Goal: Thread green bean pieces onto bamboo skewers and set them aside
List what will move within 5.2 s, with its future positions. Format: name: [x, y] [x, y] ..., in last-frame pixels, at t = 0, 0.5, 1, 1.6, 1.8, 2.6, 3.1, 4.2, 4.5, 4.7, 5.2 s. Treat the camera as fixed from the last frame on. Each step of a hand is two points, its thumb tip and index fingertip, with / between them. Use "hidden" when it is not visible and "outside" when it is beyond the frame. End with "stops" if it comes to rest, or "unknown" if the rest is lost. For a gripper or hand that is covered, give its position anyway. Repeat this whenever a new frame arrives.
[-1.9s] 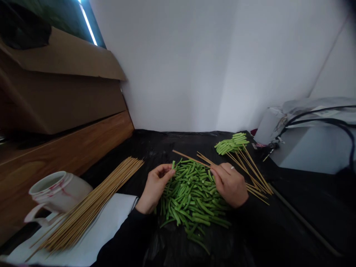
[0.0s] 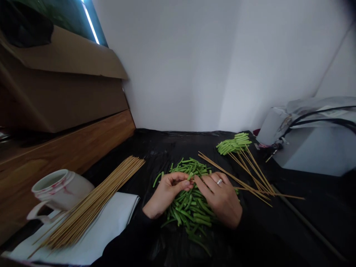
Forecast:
bamboo skewer: [244, 189] [239, 197] [241, 198] [243, 200] [241, 199] [236, 207] [236, 208] [238, 210] [239, 201] [245, 197] [244, 197]
green bean piece: [190, 177] [182, 172] [182, 172] [184, 172] [184, 171] [186, 172] [188, 174] [195, 181] [199, 175] [204, 171] [203, 172]
left hand: [192, 182]/[192, 179] [184, 173]/[187, 169] [184, 173]/[187, 168] [186, 175]/[186, 171] [185, 174]/[184, 171] [186, 177]/[184, 174] [189, 180]/[186, 177] [195, 186]/[192, 183] [195, 186]/[192, 183] [197, 213]/[194, 208] [190, 209]/[189, 206]
right hand: [201, 187]/[195, 178] [208, 185]/[199, 176] [207, 186]/[199, 176] [208, 187]/[199, 178] [208, 187]/[198, 179] [204, 188]/[197, 186] [203, 188]/[199, 191] [202, 189]/[197, 190] [208, 183]/[202, 182] [214, 178]/[207, 176] [212, 179]/[207, 178]

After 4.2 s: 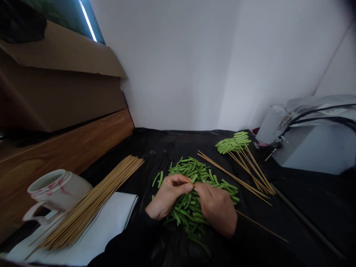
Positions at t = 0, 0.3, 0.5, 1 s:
bamboo skewer: [236, 210] [237, 200] [243, 197] [242, 197]
green bean piece: [193, 180] [197, 175] [202, 171] [201, 171]
left hand: [193, 186]/[190, 182] [193, 186]/[190, 182] [195, 213]/[192, 208] [188, 209]/[187, 206]
right hand: [200, 189]/[195, 190] [206, 183]/[200, 181] [212, 178]/[205, 175] [210, 178]/[205, 178]

